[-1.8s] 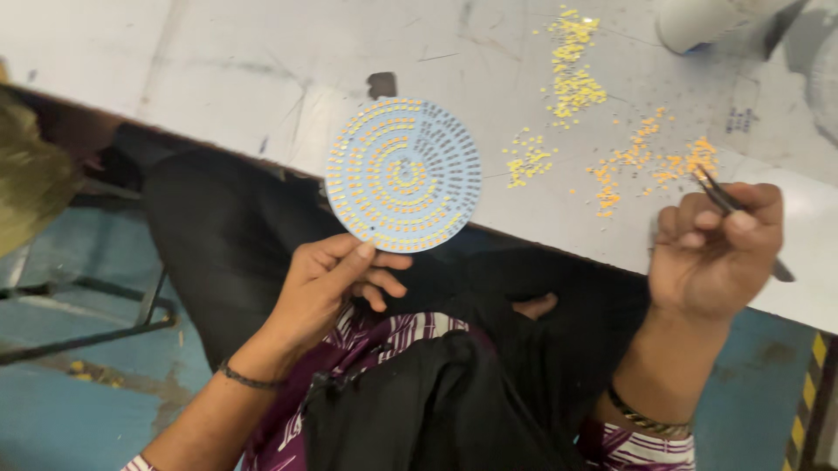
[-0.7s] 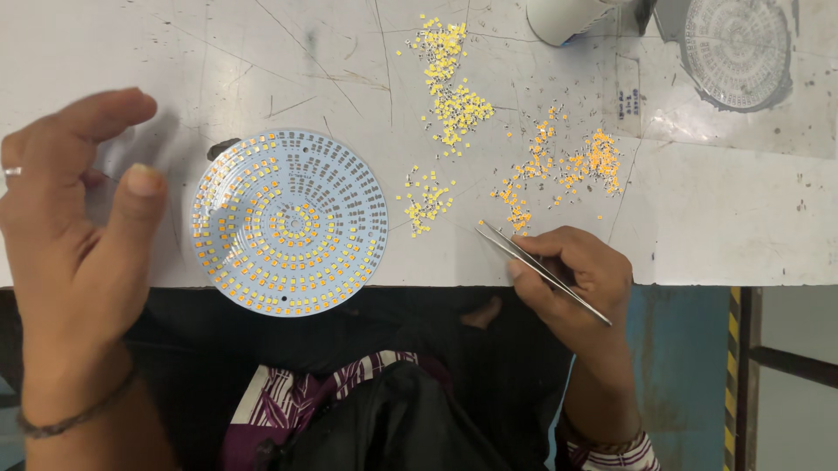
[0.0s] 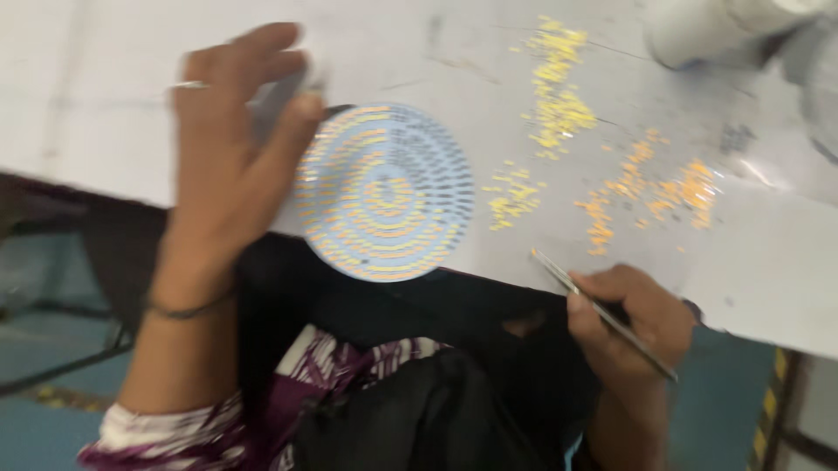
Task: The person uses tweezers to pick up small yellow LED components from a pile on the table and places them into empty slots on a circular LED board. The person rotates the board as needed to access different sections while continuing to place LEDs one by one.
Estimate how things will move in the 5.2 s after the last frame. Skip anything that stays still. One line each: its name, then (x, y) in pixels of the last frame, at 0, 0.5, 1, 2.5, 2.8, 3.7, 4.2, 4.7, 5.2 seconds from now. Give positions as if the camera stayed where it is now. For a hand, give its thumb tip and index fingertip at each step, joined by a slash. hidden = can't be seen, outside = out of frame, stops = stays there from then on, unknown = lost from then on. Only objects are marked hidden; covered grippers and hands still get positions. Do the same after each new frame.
metal tweezers: (605, 315) (540, 299) (525, 313) (630, 327) (625, 324) (625, 327) (579, 294) (556, 309) (532, 312)
orange LED chip: (533, 253) (471, 240) (459, 256) hidden hidden hidden hidden hidden hidden
orange LED chip: hidden hidden hidden (586, 256) (586, 256) (575, 261) (497, 251) (478, 265) (458, 265)
left hand: (312, 106)/(286, 46) (307, 98)/(308, 34) (347, 137)/(342, 59) (359, 155)/(332, 90) (357, 155)/(331, 92) (356, 162)/(339, 98) (334, 163)/(328, 118) (336, 160)/(333, 103) (349, 171)/(341, 105)
right hand: (568, 292)/(580, 278) (512, 276)/(519, 263) (499, 294)/(505, 279) (609, 303)/(620, 294) (603, 300)/(616, 292) (600, 300)/(611, 291) (545, 281)/(546, 268) (525, 291)/(528, 278) (500, 302)/(507, 281)

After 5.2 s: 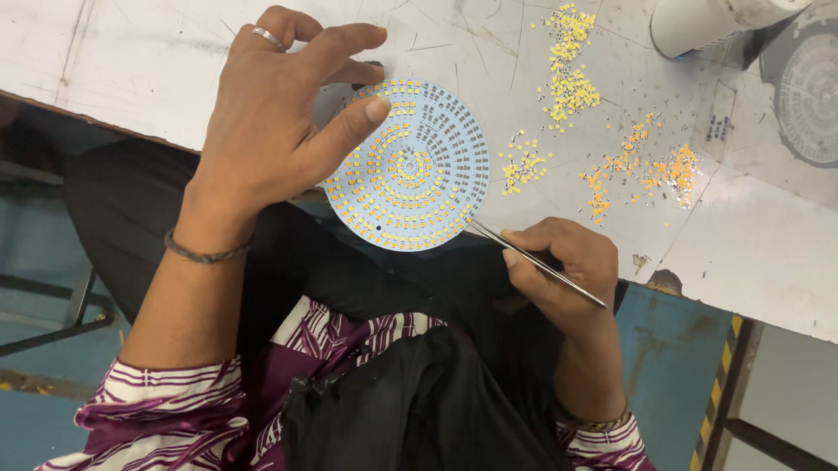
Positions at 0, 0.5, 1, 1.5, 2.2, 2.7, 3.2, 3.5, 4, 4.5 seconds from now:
metal tweezers: (536, 262) (551, 258) (561, 256) (557, 253) (553, 252) (539, 261) (533, 234) (527, 232) (630, 255) (638, 276)
yellow LED chip: hidden hidden hidden (504, 191) (497, 196) (467, 214) hidden hidden hidden hidden
left hand: (379, 109)/(372, 41) (380, 112)/(371, 43) (387, 105)/(373, 37) (394, 108)/(377, 37) (387, 112)/(378, 37) (395, 114)/(378, 36) (394, 124)/(385, 38) (392, 124)/(386, 40) (388, 119)/(383, 35) (380, 116)/(369, 41)
right hand: (506, 253)/(513, 234) (524, 250)/(528, 234) (538, 237)/(547, 227) (533, 234)/(544, 221) (530, 238)/(541, 218) (512, 244)/(517, 227) (500, 231)/(500, 211) (494, 230)/(492, 207) (597, 231)/(604, 223) (619, 248)/(623, 246)

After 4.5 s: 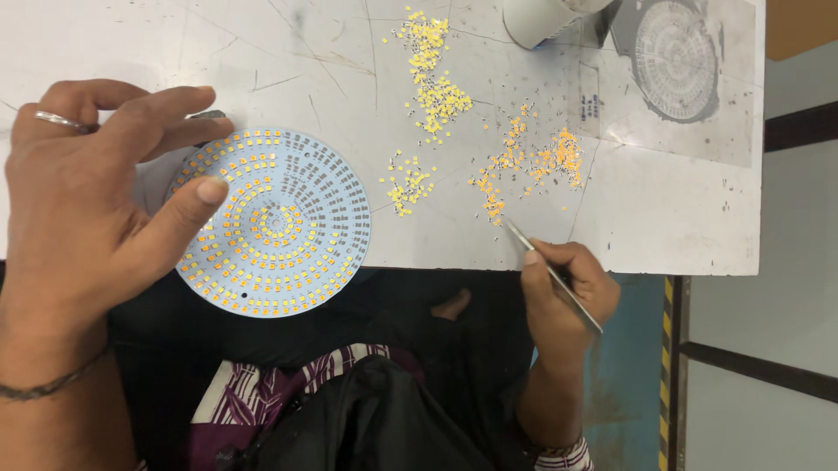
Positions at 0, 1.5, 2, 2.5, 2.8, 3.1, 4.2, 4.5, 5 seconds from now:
metal tweezers: (554, 275) (529, 285) (537, 279) (485, 272) (486, 268) (485, 267) (488, 271) (463, 292) (442, 302)
orange LED chip: hidden (480, 229) (474, 229) (409, 238) (409, 236) (410, 235) (412, 237) (388, 256) (366, 269)
left hand: (230, 180)/(195, 101) (240, 174)/(199, 99) (226, 180)/(191, 105) (210, 178)/(179, 111) (206, 181)/(181, 117) (203, 180)/(180, 121) (186, 172)/(174, 126) (193, 180)/(167, 121) (200, 185)/(173, 120)
right hand: (531, 250)/(535, 247) (505, 266)/(516, 255) (512, 264)/(518, 252) (459, 260)/(459, 249) (457, 257)/(458, 247) (458, 257)/(458, 247) (457, 261)/(462, 248) (432, 280)/(437, 265) (409, 293)/(414, 275)

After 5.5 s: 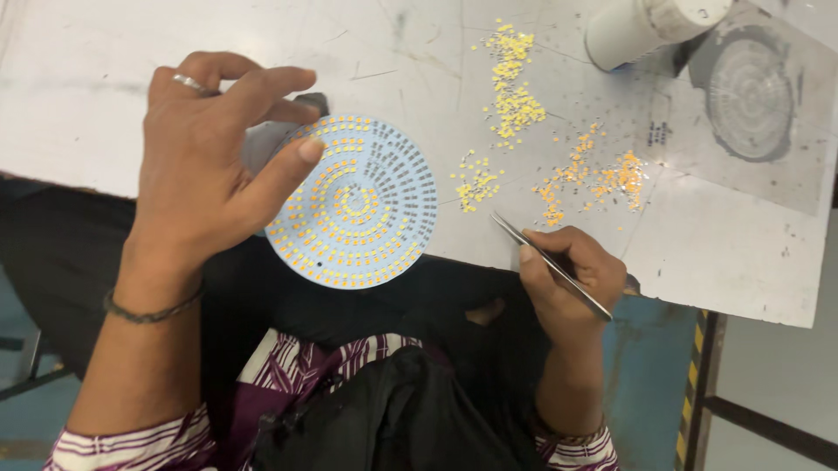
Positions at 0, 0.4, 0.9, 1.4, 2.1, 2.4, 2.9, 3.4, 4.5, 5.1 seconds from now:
metal tweezers: (553, 266) (597, 286) (568, 285) (574, 284) (530, 268) (519, 257) (513, 265) (492, 282) (544, 251) (543, 246)
orange LED chip: hidden (534, 226) (519, 232) (525, 231) (454, 229) (443, 225) (438, 235) (422, 244) hidden hidden
left hand: (314, 145)/(301, 84) (325, 135)/(306, 76) (322, 131)/(293, 70) (325, 133)/(293, 72) (313, 137)/(298, 101) (309, 133)/(298, 110) (300, 142)/(293, 88) (302, 148)/(292, 90) (303, 136)/(291, 108) (354, 319)/(369, 309)
right hand: (526, 249)/(532, 240) (578, 263)/(583, 257) (547, 271)/(556, 254) (553, 269)/(563, 255) (502, 255)/(506, 242) (489, 248)/(491, 236) (483, 257)/(483, 244) (462, 273)/(467, 257) (522, 244)/(521, 229) (523, 240)/(519, 224)

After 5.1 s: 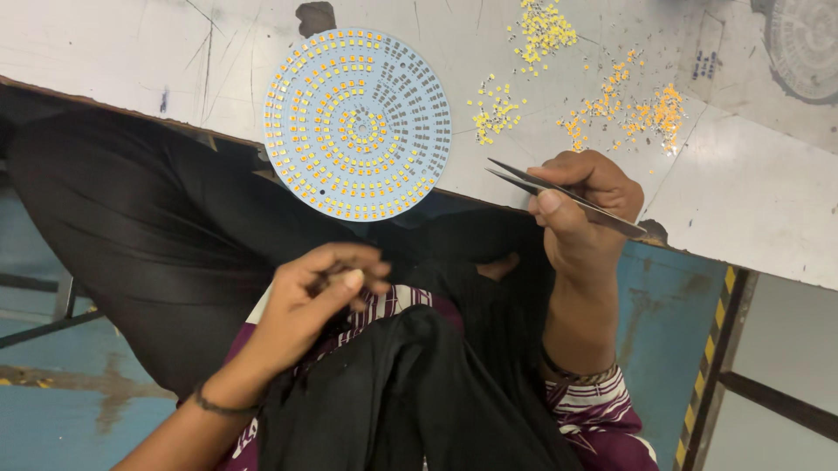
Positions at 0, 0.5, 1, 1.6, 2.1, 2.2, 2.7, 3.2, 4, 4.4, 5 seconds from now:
circular LED board: (357, 124) (364, 125) (350, 123) (344, 114) (356, 129) stops
metal tweezers: (567, 198) (570, 201) (566, 201) (566, 202) (560, 222) (557, 230) (562, 243) (597, 237) (590, 234) (586, 231) (598, 224)
left hand: (357, 266)/(374, 259) (329, 231)/(357, 200) (295, 204)/(332, 204) (291, 192)/(329, 195) (242, 206)/(286, 224) (174, 199)/(207, 181) (282, 34)/outside (307, 71)/(257, 7) (286, 98)/(244, 39) (281, 100)/(244, 45) (280, 91)/(250, 23)
right hand: (545, 189)/(542, 173) (546, 191)/(543, 176) (543, 193)/(541, 175) (542, 194)/(540, 176) (532, 199)/(539, 187) (530, 205)/(538, 193) (545, 210)/(553, 204) (583, 207)/(586, 205) (573, 202)/(580, 199) (568, 202)/(577, 196) (576, 196)/(583, 193)

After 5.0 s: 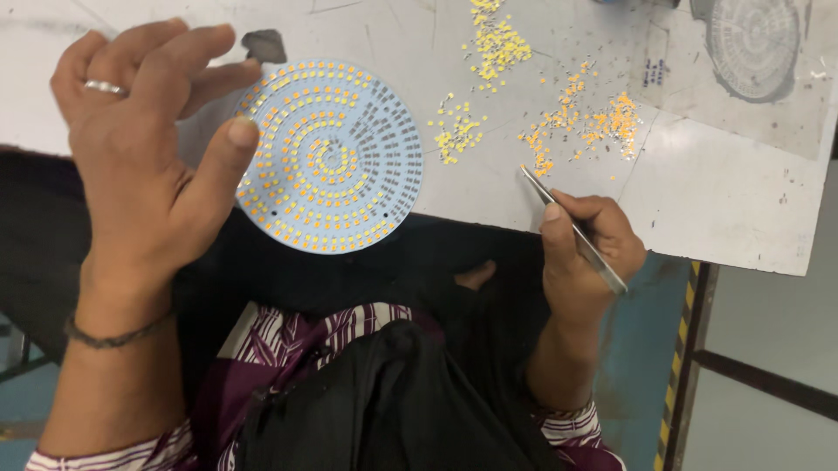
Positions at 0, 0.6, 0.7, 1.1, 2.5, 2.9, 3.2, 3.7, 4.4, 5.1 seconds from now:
metal tweezers: (575, 230) (536, 224) (539, 221) (615, 184) (435, 288) (575, 262) (588, 257) (578, 246) (582, 241) (528, 230)
orange LED chip: (522, 166) (470, 172) (472, 172) hidden (379, 224) hidden hidden hidden hidden hidden
orange LED chip: hidden hidden hidden hidden hidden hidden hidden hidden (546, 176) (466, 173)
left hand: (251, 124)/(214, 56) (244, 126)/(214, 52) (248, 124)/(217, 50) (254, 122)/(213, 48) (233, 131)/(197, 54) (271, 124)/(237, 68) (260, 119)/(222, 62) (257, 123)/(210, 68) (253, 125)/(221, 77) (231, 131)/(213, 76)
right hand: (552, 204)/(558, 201) (513, 202)/(515, 197) (518, 201)/(519, 197) (636, 186)/(612, 190) (408, 265)/(421, 263) (554, 234)/(563, 230) (573, 232)/(580, 228) (560, 222)/(569, 216) (566, 218)/(575, 211) (508, 211)/(510, 203)

